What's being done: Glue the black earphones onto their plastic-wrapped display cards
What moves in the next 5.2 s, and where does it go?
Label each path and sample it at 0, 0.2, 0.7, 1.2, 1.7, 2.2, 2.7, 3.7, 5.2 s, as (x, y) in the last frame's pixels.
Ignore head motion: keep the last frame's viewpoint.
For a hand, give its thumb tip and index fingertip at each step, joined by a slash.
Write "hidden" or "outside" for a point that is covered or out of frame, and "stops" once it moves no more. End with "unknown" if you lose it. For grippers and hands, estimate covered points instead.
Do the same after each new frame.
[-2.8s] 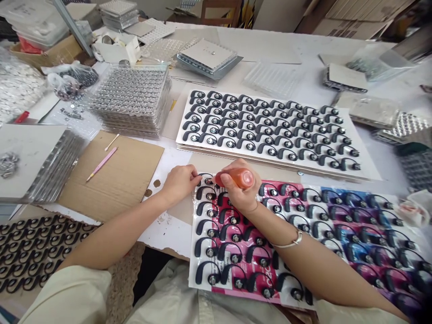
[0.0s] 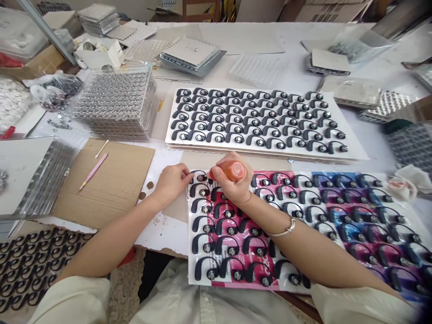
orange glue bottle: (229, 170) (230, 170) (229, 171) (229, 172) (228, 174) (227, 175) (226, 177) (225, 177) (246, 181)
left hand: (192, 175)/(189, 178) (192, 175)/(189, 178) (192, 174)/(189, 178) (192, 175)/(189, 179) (192, 175)/(189, 178) (192, 175)/(189, 178) (192, 175)/(189, 178) (192, 175)/(190, 178) (194, 208)/(193, 201)
right hand: (213, 168)/(218, 170) (212, 168)/(218, 170) (212, 169)/(218, 171) (212, 170)/(218, 172) (211, 172)/(216, 173) (210, 173)/(215, 174) (208, 175)/(211, 175) (209, 178)/(212, 173) (233, 179)/(234, 177)

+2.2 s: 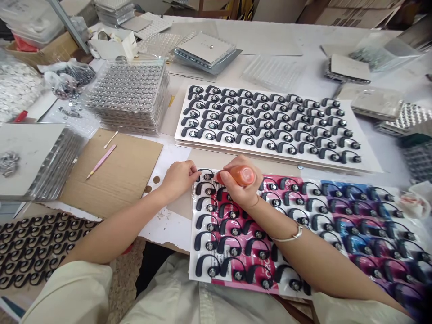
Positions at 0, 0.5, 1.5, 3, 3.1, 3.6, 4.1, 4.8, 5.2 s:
orange glue bottle: (238, 176) (236, 177) (235, 178) (259, 183) (249, 192) (239, 195) stops
left hand: (199, 173)/(196, 176) (199, 173)/(196, 176) (199, 173)/(196, 176) (199, 206)/(198, 199) (201, 210)/(202, 198) stops
right hand: (220, 172)/(225, 173) (218, 174)/(221, 174) (219, 177)/(222, 172) (246, 179)/(246, 178) (230, 189)/(234, 185) (222, 194)/(225, 187) (220, 192)/(223, 186) stops

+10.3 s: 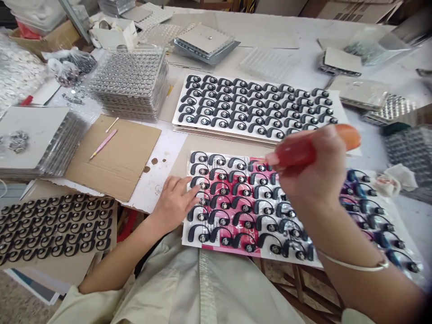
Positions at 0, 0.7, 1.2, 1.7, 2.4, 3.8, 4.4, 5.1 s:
orange glue bottle: (314, 148) (238, 180) (239, 180) (230, 185) (241, 181) (234, 182) (227, 182) (226, 185)
pink pen-shaped pick tool: (104, 144) (104, 144) (104, 144) (104, 144) (93, 145) (196, 220) stops
left hand: (197, 198)/(200, 186) (209, 207)/(205, 188) (210, 205)/(203, 185) (177, 194)/(175, 186) (97, 145)/(89, 150) (199, 203)/(204, 198) stops
right hand: (315, 129)/(291, 149) (227, 179)/(228, 173) (228, 179)/(229, 171) (217, 184)/(220, 178) (232, 179)/(229, 173) (220, 181)/(222, 174) (212, 183)/(216, 177) (211, 184)/(214, 178)

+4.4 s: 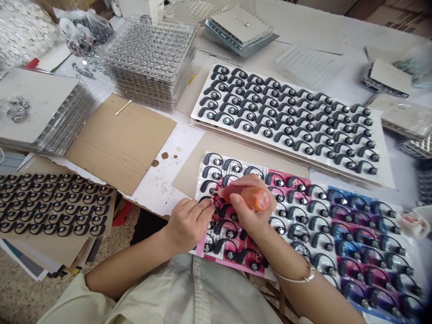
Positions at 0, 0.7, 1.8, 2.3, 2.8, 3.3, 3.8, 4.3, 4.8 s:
orange glue bottle: (248, 196) (247, 199) (252, 200) (253, 201) (253, 202) (252, 202) (254, 203) (253, 202) (248, 203)
pink pen-shaped pick tool: (203, 231) (204, 233) (204, 234) (203, 232) (199, 225) (191, 215) (181, 210) stops
left hand: (210, 210)/(215, 206) (212, 210)/(215, 207) (210, 207)/(214, 207) (208, 206)/(212, 208) (203, 207)/(212, 206) (205, 204)/(209, 202) (200, 200)/(203, 197) (197, 198)/(199, 196) (197, 198)/(199, 195)

